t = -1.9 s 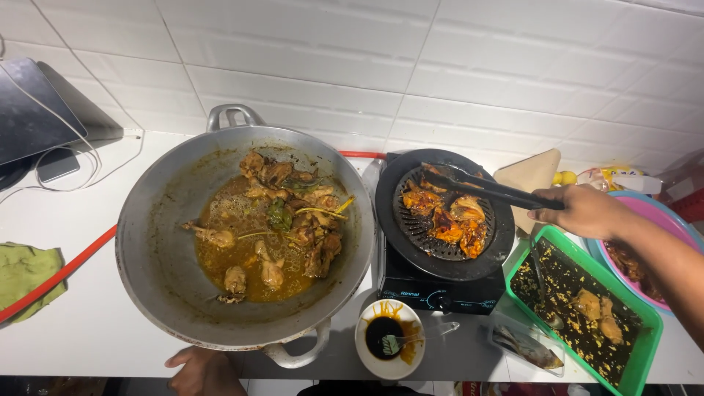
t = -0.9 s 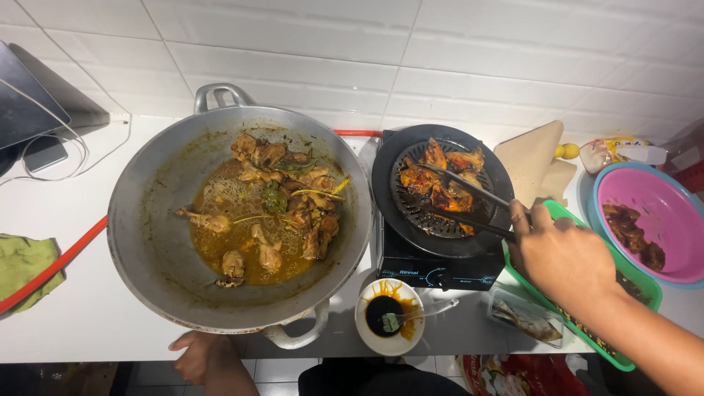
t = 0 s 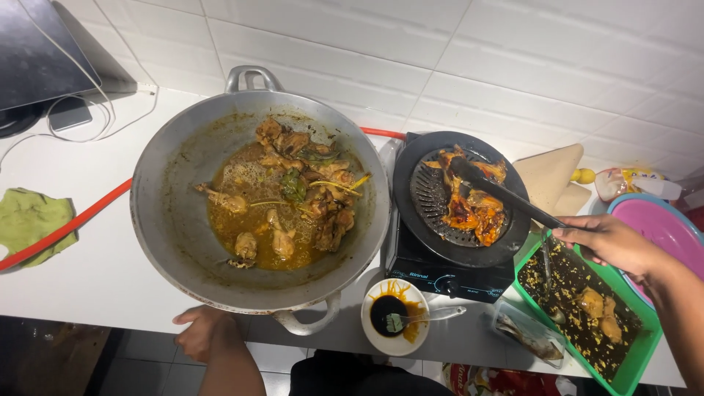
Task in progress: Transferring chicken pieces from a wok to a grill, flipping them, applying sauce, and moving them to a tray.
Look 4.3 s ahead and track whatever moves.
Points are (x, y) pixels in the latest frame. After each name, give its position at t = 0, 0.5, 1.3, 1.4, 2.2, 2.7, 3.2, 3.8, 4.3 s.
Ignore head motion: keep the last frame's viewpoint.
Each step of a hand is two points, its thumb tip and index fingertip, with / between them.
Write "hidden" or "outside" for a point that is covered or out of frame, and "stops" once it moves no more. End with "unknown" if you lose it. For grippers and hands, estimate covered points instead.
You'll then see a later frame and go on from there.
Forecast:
black kitchen tongs: (508, 198) (497, 203) (480, 205) (483, 202) (406, 262) (337, 280) (286, 269) (223, 257) (223, 264)
glazed chicken piece: (450, 166) (431, 179) (446, 187) stops
left hand: (173, 322)/(195, 334) (172, 322)/(192, 335) (168, 321)/(190, 334) (168, 321)/(190, 334) (302, 337)/(282, 311) (281, 334)/(270, 322) (305, 334)/(300, 319) (247, 317)/(239, 306) (248, 328)/(238, 316)
right hand: (556, 234)/(554, 223) (544, 235)/(542, 231) (511, 238)/(513, 206) (519, 240)/(525, 213) (422, 344)/(445, 293) (339, 359)/(375, 307) (396, 346)/(420, 317) (433, 318)/(436, 314) (432, 320)/(442, 313)

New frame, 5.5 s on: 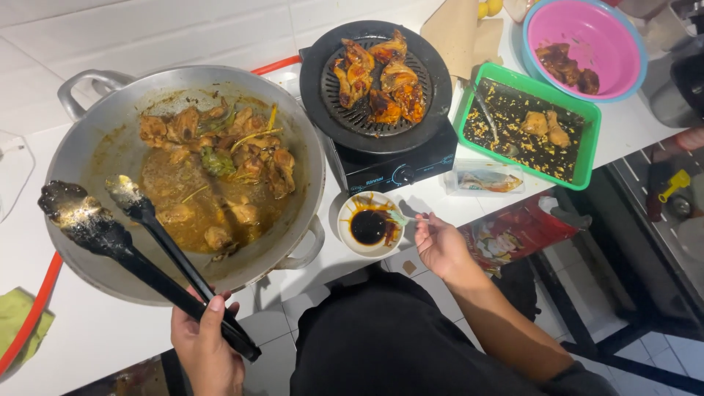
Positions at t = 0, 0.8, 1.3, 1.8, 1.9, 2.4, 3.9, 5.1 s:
black kitchen tongs: (154, 264) (131, 303) (136, 301) (139, 297) (139, 296) (125, 299) (113, 301) (108, 316)
green silicone basting brush: (410, 219) (376, 55) (368, 60) (359, 64) (358, 60) (362, 95) (384, 86) (344, 65)
left hand: (215, 296)/(202, 295) (200, 318)/(185, 315) (202, 311)/(186, 312) (205, 308)/(185, 308) (204, 308)/(184, 309) (200, 313)/(179, 318) (193, 313)/(186, 314) (193, 323)/(189, 320)
right hand: (429, 215)/(420, 216) (396, 27)/(397, 25) (377, 39)/(377, 33) (360, 47)/(358, 39) (358, 47)/(358, 36) (366, 81)/(363, 67) (389, 81)/(388, 74) (338, 39)/(341, 34)

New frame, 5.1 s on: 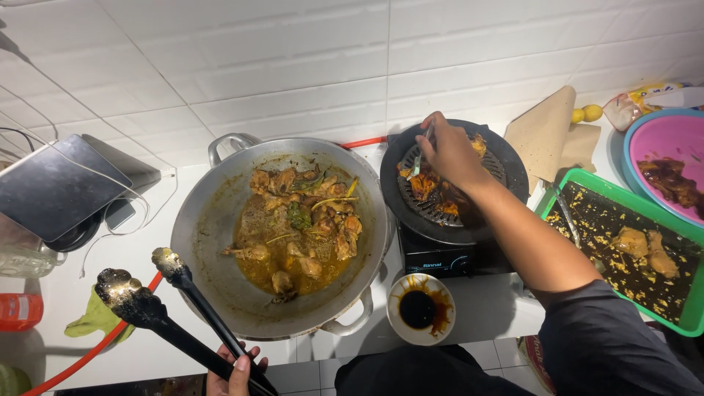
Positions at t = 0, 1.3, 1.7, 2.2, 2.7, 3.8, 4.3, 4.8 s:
black kitchen tongs: (185, 324) (203, 317) (204, 314) (204, 311) (211, 319) (203, 309) (201, 316) (206, 307)
green silicone basting brush: (420, 157) (460, 181) (454, 173) (456, 179) (429, 161) (448, 311) (462, 309) (472, 315)
left hand: (242, 351)/(239, 347) (253, 343)/(245, 339) (256, 340)/(247, 339) (257, 341)/(246, 340) (258, 341)/(245, 336) (247, 359)/(235, 343) (245, 367)/(235, 353) (250, 355)/(240, 342)
right hand: (419, 137)/(423, 133) (463, 186)/(470, 184) (458, 171)/(460, 170) (464, 175)/(461, 172) (436, 156)/(436, 145) (460, 314)/(465, 304) (502, 318)/(507, 319) (490, 316)/(483, 320)

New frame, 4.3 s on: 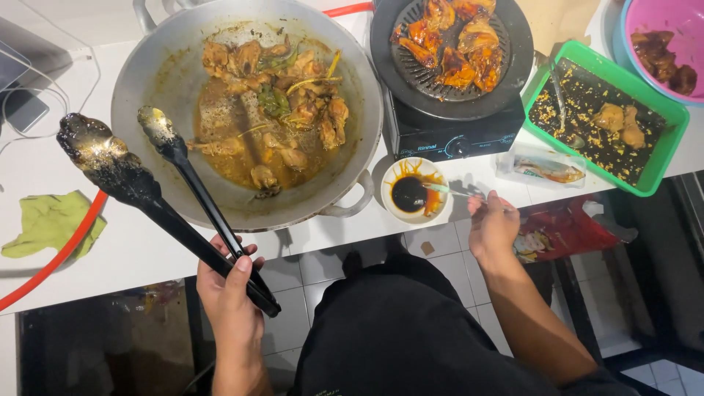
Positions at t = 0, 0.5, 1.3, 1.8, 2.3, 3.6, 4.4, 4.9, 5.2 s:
black kitchen tongs: (178, 209) (182, 197) (229, 220) (282, 225) (296, 224) (302, 229) stops
green silicone basting brush: (452, 191) (461, 197) (532, 9) (526, 27) (541, 41) outside outside outside outside
left hand: (243, 257)/(226, 247) (247, 244)/(230, 235) (301, 242)/(283, 236) (352, 246)/(326, 244) (365, 244)/(333, 243) (369, 244)/(339, 246) (368, 244)/(343, 245) (369, 241)/(339, 243) (369, 244)/(337, 245)
right hand: (493, 195)/(496, 196) (479, 195)/(471, 200) outside (550, 15)/(564, 12) (573, 23)/(587, 26) outside outside outside outside

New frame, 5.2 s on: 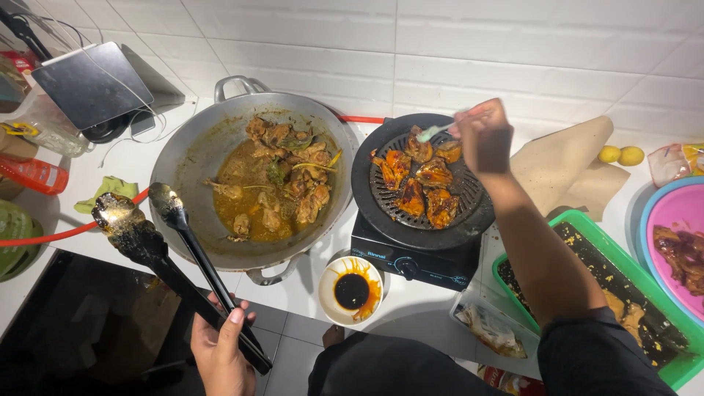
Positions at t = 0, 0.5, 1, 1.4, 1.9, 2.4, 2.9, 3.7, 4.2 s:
black kitchen tongs: (185, 273) (180, 279) (182, 282) (172, 267) (135, 260) (108, 263) (108, 256) (123, 291) (122, 302)
green silicone basting brush: (442, 128) (417, 156) (414, 146) (420, 196) (374, 305) (385, 306) (396, 305) (435, 155) (433, 141)
left hand: (236, 308)/(219, 298) (232, 312)/(217, 299) (232, 314)/(217, 300) (225, 304)/(212, 289) (174, 310)/(168, 291) (139, 319)/(142, 295) (138, 306)/(142, 283) (166, 321)/(161, 307) (171, 327)/(161, 314)
right hand: (464, 116)/(470, 117) (421, 148)/(415, 147) (411, 141)/(406, 137) (439, 203)/(447, 198) (373, 311)/(380, 304) (413, 325)/(408, 326) (409, 317)/(401, 315) (446, 136)/(458, 142) (439, 125)/(453, 130)

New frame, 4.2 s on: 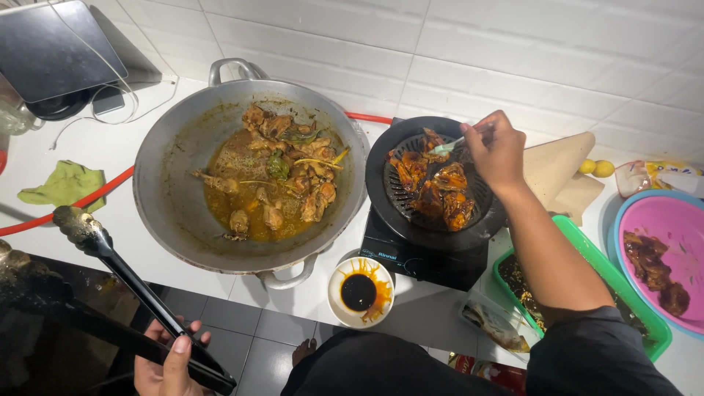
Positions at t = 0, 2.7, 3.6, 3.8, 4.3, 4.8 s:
black kitchen tongs: (121, 308) (191, 246) (463, 253) (482, 252) (549, 271) (524, 249)
green silicone basting brush: (456, 143) (370, 302) stops
left hand: (183, 335)/(166, 321) (220, 313)/(214, 271) (483, 343)/(472, 289) (498, 345)/(469, 259) (165, 312)/(173, 327) (197, 296)/(214, 300)
right hand: (465, 128)/(478, 134) outside (461, 332)/(463, 287) (490, 332)/(482, 273) (569, 314)/(597, 273) (565, 291)/(569, 248)

